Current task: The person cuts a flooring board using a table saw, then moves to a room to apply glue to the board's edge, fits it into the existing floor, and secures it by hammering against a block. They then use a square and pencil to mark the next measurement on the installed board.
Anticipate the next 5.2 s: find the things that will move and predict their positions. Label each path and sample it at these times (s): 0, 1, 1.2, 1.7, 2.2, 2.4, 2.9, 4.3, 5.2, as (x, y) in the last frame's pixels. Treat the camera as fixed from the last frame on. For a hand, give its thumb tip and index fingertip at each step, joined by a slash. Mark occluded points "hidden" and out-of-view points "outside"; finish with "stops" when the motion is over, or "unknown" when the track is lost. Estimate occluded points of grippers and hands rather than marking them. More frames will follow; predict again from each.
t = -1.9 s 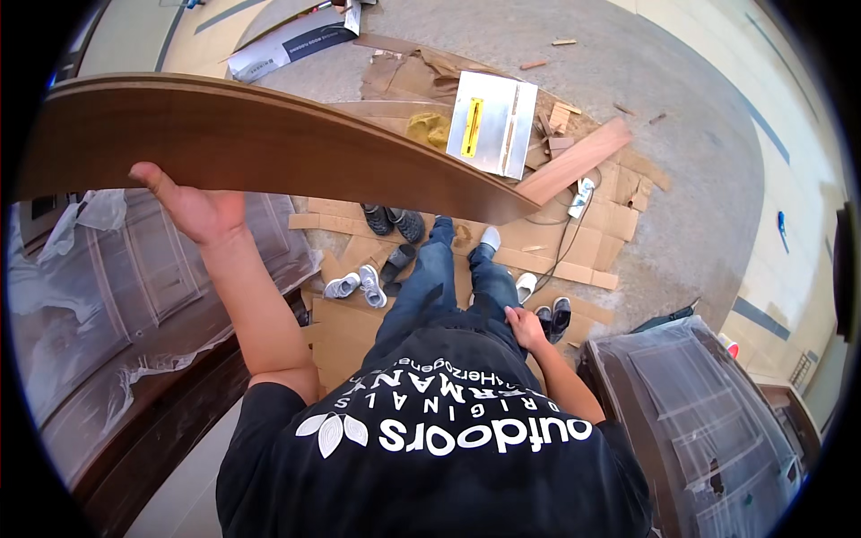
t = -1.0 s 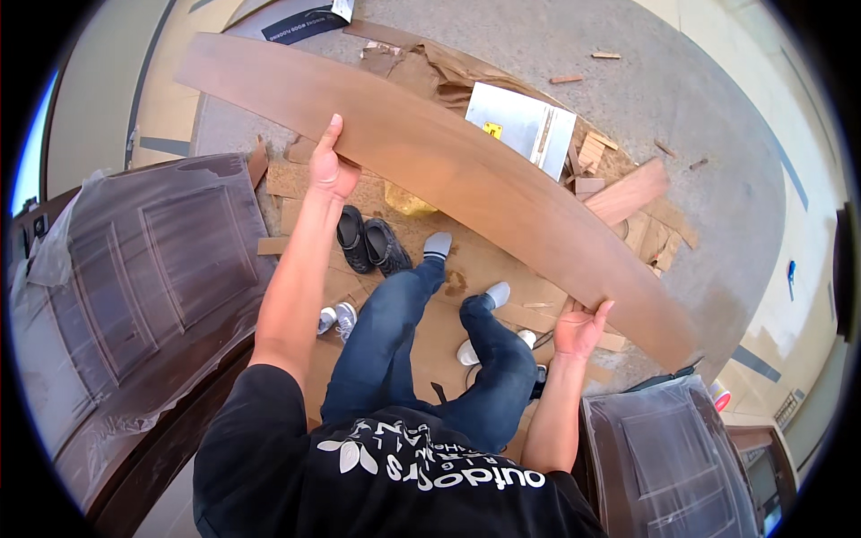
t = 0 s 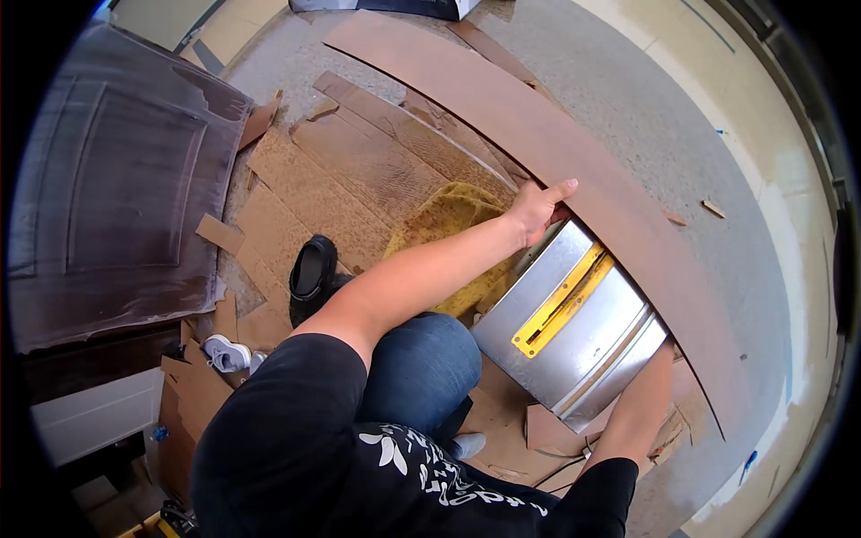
long brown flooring board: (579, 161) (614, 203) (615, 202) (599, 203) (602, 200) (603, 201) (599, 202) (589, 206) (589, 213)
left hand: (573, 181)/(575, 178) (564, 174)/(564, 169) (569, 175)/(568, 170) (563, 184)/(561, 175) (559, 187)/(560, 181) (560, 187)/(560, 182) (559, 189)/(559, 183) (552, 196)/(552, 189) (548, 203)/(547, 194)
right hand: (696, 279)/(691, 264) (690, 344)/(692, 328) (686, 325)/(684, 318) (678, 330)/(675, 330) (677, 327)/(676, 326) (678, 329)/(677, 326) (678, 330)/(677, 326) (673, 336)/(677, 332) (671, 341)/(672, 337)

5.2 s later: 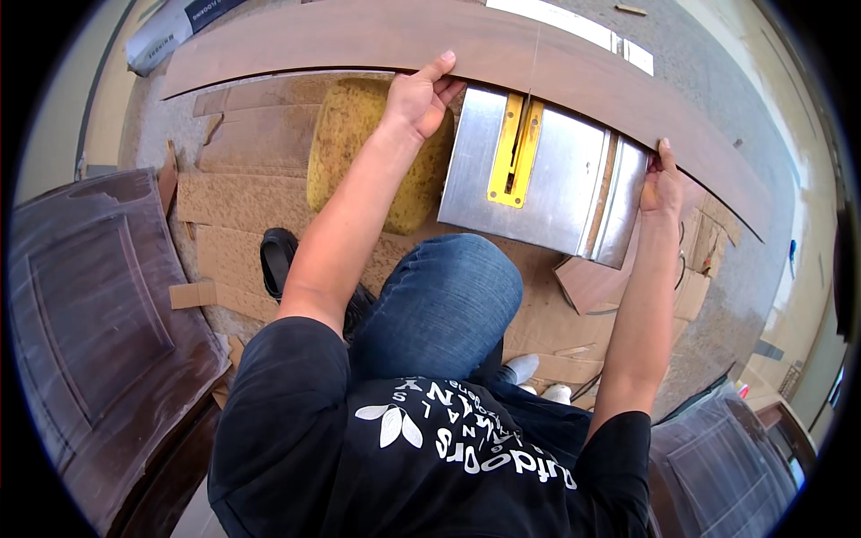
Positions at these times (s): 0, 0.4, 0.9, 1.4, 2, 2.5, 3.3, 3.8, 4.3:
long brown flooring board: (500, 50) (500, 55) (496, 64) (483, 71) (475, 81) (475, 89) (472, 103) (470, 109) (469, 113)
left hand: (450, 56)/(446, 52) (447, 64)/(445, 59) (442, 74)/(442, 69) (442, 85)/(441, 76) (440, 98)/(437, 84) (437, 106)/(435, 95) (432, 124)/(429, 108) (431, 129)/(424, 112) (432, 134)/(424, 114)
right hand: (662, 141)/(661, 138) (661, 147)/(661, 142) (659, 156)/(660, 152) (659, 169)/(658, 164) (657, 181)/(656, 178) (657, 191)/(655, 185) (655, 201)/(652, 194) (653, 207)/(652, 199) (653, 208)/(653, 201)

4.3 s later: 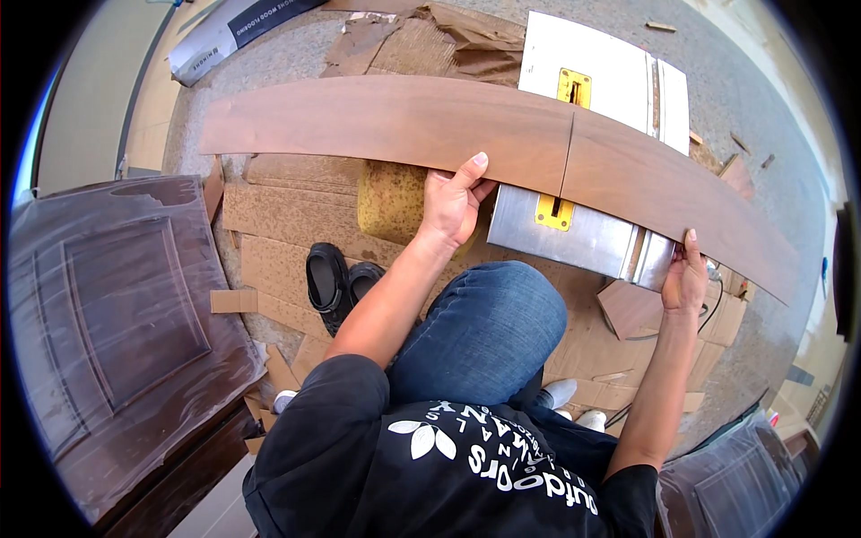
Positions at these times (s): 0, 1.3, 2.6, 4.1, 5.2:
long brown flooring board: (517, 137) (512, 139) (466, 136) (294, 82) (378, 118)
brown flooring offcut: hidden hidden (685, 199) (682, 370) (703, 339)
left hand: (482, 158)/(474, 138) (480, 162)/(476, 146) (481, 162)/(476, 147) (254, 105)/(266, 83) (343, 132)/(348, 116)
right hand: (691, 232)/(692, 224) (691, 236)/(689, 228) (692, 238)/(691, 229) (666, 403)/(658, 399) (491, 180)/(483, 149)

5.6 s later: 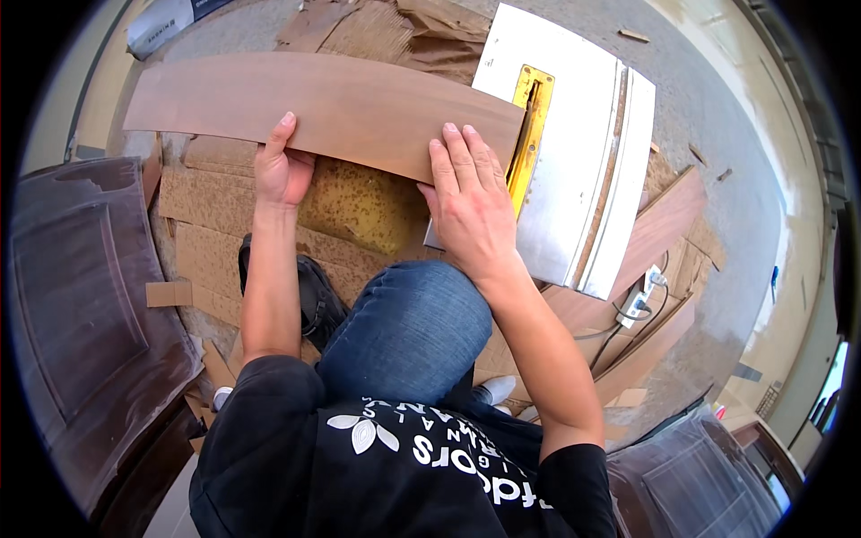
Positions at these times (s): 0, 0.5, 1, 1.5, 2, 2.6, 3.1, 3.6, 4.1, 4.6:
long brown flooring board: (323, 105) (332, 108) (332, 108) (333, 108) (339, 104) (341, 104) (341, 101) (340, 104) stops
right hand: (430, 185)/(439, 144) (432, 189)/(442, 147) (433, 188)/(443, 145) (434, 188)/(443, 147) (448, 172)/(447, 135) (449, 177)/(449, 140) (444, 172)/(449, 135) (450, 178)/(449, 140) (449, 180)/(449, 143) (443, 183)/(448, 145)

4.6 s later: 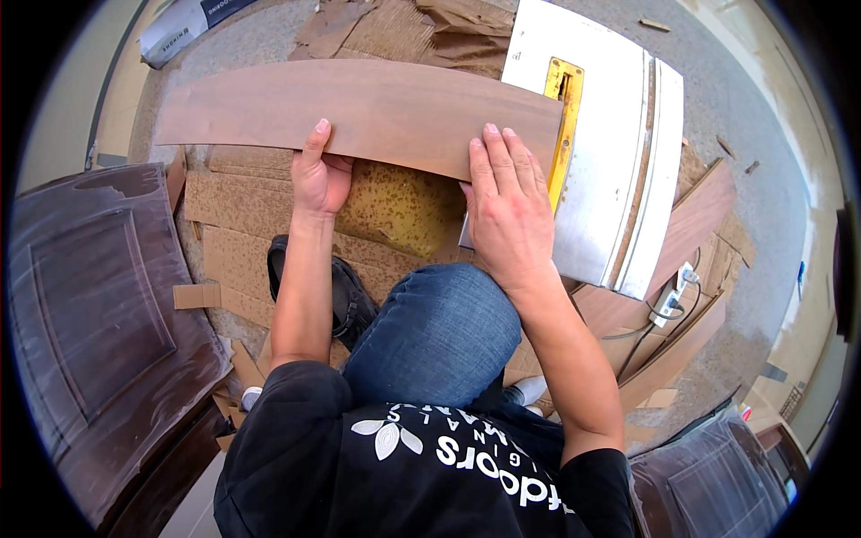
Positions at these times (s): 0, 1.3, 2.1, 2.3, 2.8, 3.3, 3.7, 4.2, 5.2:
long brown flooring board: (366, 108) (302, 132) (319, 236) (398, 163) (535, 266) (586, 262) (556, 238) (564, 252) (576, 224)
brown flooring offcut: (682, 351) (682, 351) (682, 351) (682, 351) (682, 351) (682, 351) (682, 351) (642, 372) (646, 410)
short reddish wood plank: (686, 231) (686, 231) (673, 247) (671, 242) (719, 354) (626, 435) (610, 426) (642, 423) hidden
left hand: (322, 125)/(329, 103) (224, 163)/(241, 113) (163, 259)/(205, 159) (211, 94)/(283, 24) (522, 238)/(575, 210) (583, 255)/(612, 213) (551, 218)/(579, 166) (555, 226)/(583, 190) (554, 255)/(577, 179)
right hand: (477, 183)/(481, 143) (656, 35)/(659, 33) (666, 247)/(683, 261) (659, 241)/(666, 260) (726, 349)/(718, 337) (629, 454)/(611, 457) (609, 451)/(592, 455) (625, 394)/(616, 398) (601, 449)/(605, 457)

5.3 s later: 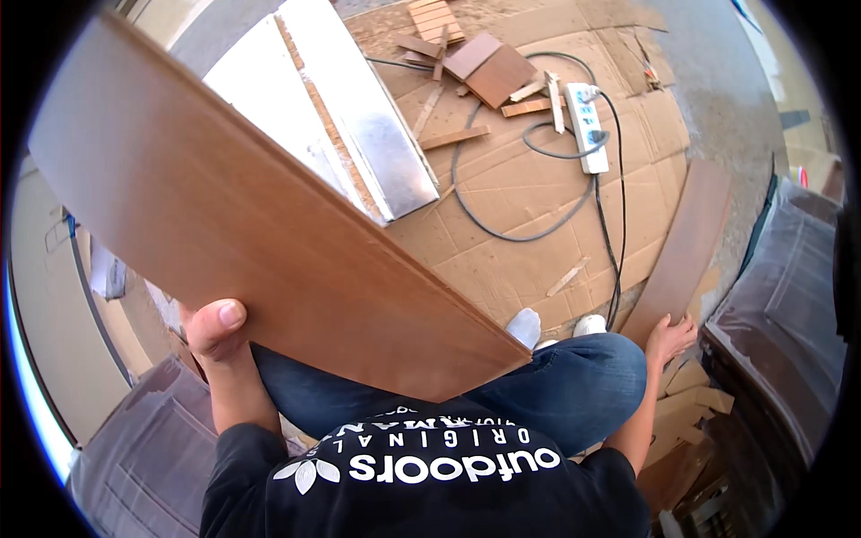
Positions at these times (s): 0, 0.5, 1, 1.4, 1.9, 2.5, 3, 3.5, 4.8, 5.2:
long brown flooring board: (242, 242) (90, 370) (168, 497) (175, 490) (177, 470) (232, 523) (328, 445) (317, 420) (247, 444) (247, 444)
brown flooring offcut: (686, 252) hidden hidden hidden hidden hidden hidden hidden (722, 295) (722, 295)
portable table saw: (323, 108) (323, 108) (316, 113) (356, 129) (370, 113) (362, 107) (369, 113) (385, 117) (337, 318) (334, 352)
left hand: (225, 309)/(211, 230) (228, 412)/(215, 317) (207, 484)/(196, 462) (194, 476)/(189, 464) (191, 477)/(185, 466) (199, 537)/(191, 528) (349, 458)/(360, 461) (319, 416)/(316, 420) (230, 364)/(255, 351) (243, 418)/(260, 395)
right hand: (671, 312)/(686, 310) (438, 95)/(437, 92) (369, 78)/(405, 97) (433, 106)/(446, 116) (441, 74)/(464, 83) (428, 71)/(442, 82) (435, 67)/(451, 72) (450, 77)/(469, 85) (461, 339)/(481, 344) (466, 389)/(484, 374)

